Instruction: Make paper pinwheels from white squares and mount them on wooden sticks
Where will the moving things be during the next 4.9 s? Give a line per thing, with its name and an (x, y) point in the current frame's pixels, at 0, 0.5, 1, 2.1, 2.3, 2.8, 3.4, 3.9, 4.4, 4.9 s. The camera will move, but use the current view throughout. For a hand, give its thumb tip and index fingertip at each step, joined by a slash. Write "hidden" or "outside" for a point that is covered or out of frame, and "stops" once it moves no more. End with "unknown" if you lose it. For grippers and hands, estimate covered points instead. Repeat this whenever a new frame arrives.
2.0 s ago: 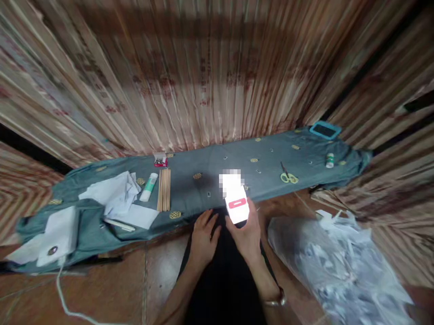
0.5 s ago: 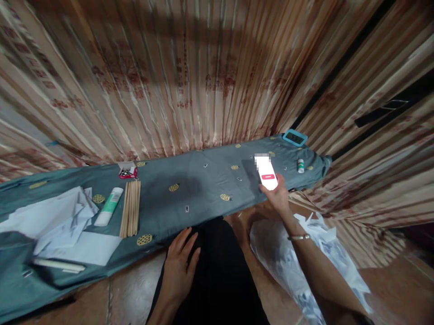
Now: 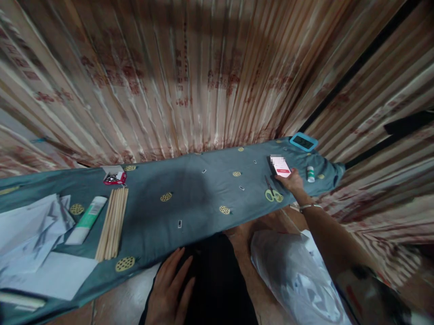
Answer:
smartphone: (280, 166) (280, 166) (280, 169) (273, 174) stops
white paper square: hidden hidden hidden hidden hidden hidden hidden hidden (13, 244) outside
left hand: (189, 279)/(192, 257) (188, 283)/(193, 257) (192, 281)/(195, 259) (13, 251)/outside outside (9, 251)/(18, 252) (1, 253)/(3, 263) (13, 263)/(35, 253) (22, 258)/(33, 255) outside
right hand: (275, 176)/(292, 170) (275, 176)/(292, 170) (274, 168)/(294, 165) (155, 216)/(160, 199) (151, 216)/(155, 200) (153, 212)/(157, 199) (150, 212)/(153, 199) (147, 215)/(150, 203) (152, 216)/(154, 205) (156, 215)/(157, 204)

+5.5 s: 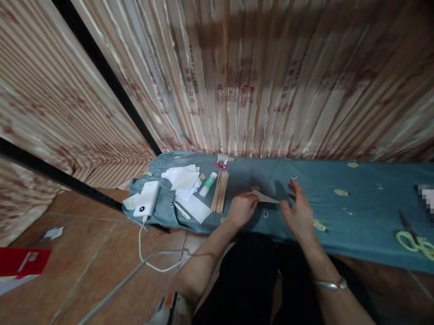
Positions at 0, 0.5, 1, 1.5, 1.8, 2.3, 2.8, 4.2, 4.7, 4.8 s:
white paper square: (265, 198) (283, 208) (282, 209) (281, 212) (281, 212) (266, 202) (265, 203) (260, 206) stops
green-handled scissors: (412, 237) (412, 237) (412, 237) (411, 226) (398, 220) (348, 201) (334, 204) (330, 210) stops
left hand: (255, 201)/(259, 203) (278, 218)/(283, 218) (284, 221)/(282, 219) (274, 216)/(272, 201) (273, 215)/(273, 202) (260, 206)/(258, 194) (259, 205)/(257, 195) (252, 215)/(254, 209) (250, 212)/(252, 206) (250, 212)/(251, 205)
right hand: (283, 199)/(289, 180) (296, 224)/(288, 215) (304, 222)/(300, 209) (402, 230)/(412, 236) (384, 227)/(390, 224) (343, 209)/(346, 199) (312, 213)/(306, 201) (270, 209)/(269, 211) (265, 203)/(263, 205) (265, 202)/(262, 203)

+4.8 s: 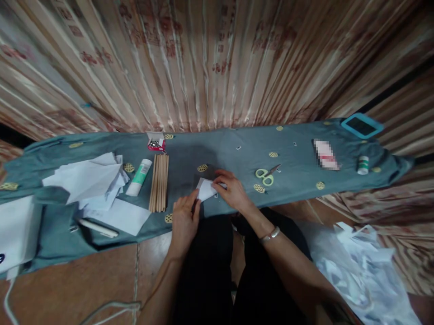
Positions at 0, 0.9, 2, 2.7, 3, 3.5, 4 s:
left hand: (199, 200)/(200, 192) (196, 202)/(201, 195) (198, 203)/(201, 196) (199, 203)/(201, 195) (208, 205)/(213, 195) (208, 206)/(212, 195) (198, 216)/(201, 205)
right hand: (213, 184)/(211, 186) (210, 184)/(209, 186) (210, 184)/(210, 185) (210, 183)/(210, 185) (210, 183)/(209, 185) (210, 190)/(212, 178) (223, 184)/(220, 178)

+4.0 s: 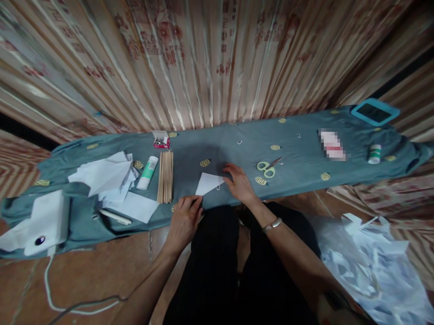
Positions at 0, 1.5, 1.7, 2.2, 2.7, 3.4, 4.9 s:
white paper square: (208, 183) (212, 180) (212, 178) (210, 191) (205, 192) stops
left hand: (201, 207)/(203, 197) (205, 183)/(214, 170) (200, 189)/(210, 177) (199, 201)/(206, 197) (198, 201)/(200, 202) (195, 196)/(193, 198) (210, 207)/(210, 192)
right hand: (225, 177)/(221, 172) (218, 186)/(214, 188) (225, 184)/(215, 184) (225, 191)/(211, 189) (215, 193)/(216, 196) (212, 187)/(217, 191) (211, 184)/(217, 191)

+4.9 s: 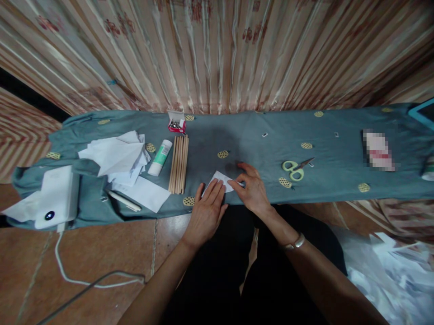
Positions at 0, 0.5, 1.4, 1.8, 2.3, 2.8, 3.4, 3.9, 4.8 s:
white paper square: (220, 182) (222, 182) (222, 185) (222, 186) (230, 184) (232, 191) (239, 191) (280, 150) (216, 133)
green-handled scissors: (296, 168) (296, 168) (296, 168) (296, 168) (296, 168) (296, 168) (295, 165) (294, 162) (250, 158)
left hand: (225, 204)/(226, 187) (225, 204)/(227, 187) (202, 218)/(206, 198) (204, 217)/(207, 197) (214, 188)/(217, 185) (229, 200)/(223, 197) (224, 190)/(223, 186) (258, 153)/(253, 142) (204, 138)/(202, 129)
right hand: (229, 178)/(234, 187) (227, 186)/(234, 184) (245, 183)/(240, 183) (237, 187)/(238, 185) (248, 188)/(249, 188) (256, 192)/(254, 189) (280, 164)/(292, 167) (286, 161)/(297, 166) (250, 167)/(248, 161)

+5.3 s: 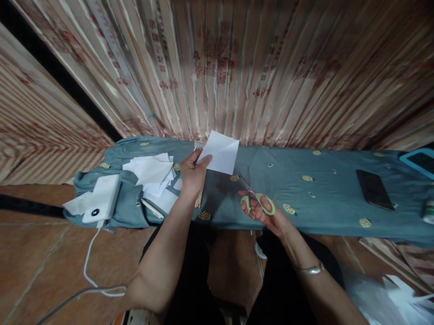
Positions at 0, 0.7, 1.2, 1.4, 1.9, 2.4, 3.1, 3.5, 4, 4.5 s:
white paper square: (220, 152) (236, 160) (234, 159) (235, 161) (233, 160) (235, 163) (237, 164) (237, 165) (238, 165) (236, 169)
green-handled scissors: (255, 198) (251, 199) (249, 199) (250, 199) (249, 198) (250, 199) (251, 198) (250, 198) (249, 198) (281, 187)
left hand: (213, 156)/(210, 152) (228, 163)/(226, 158) (227, 163)/(225, 158) (226, 163)/(226, 159) (226, 164)/(225, 158) (227, 166)/(227, 161) (229, 168)/(229, 162) stops
right hand: (259, 197)/(241, 195) (250, 207)/(237, 196) (249, 207)/(237, 197) (249, 206)/(237, 197) (247, 207)/(237, 199) (246, 206)/(238, 199) (247, 205)/(239, 199) (246, 206)/(238, 200) (244, 206)/(238, 201) (272, 193)/(267, 186)

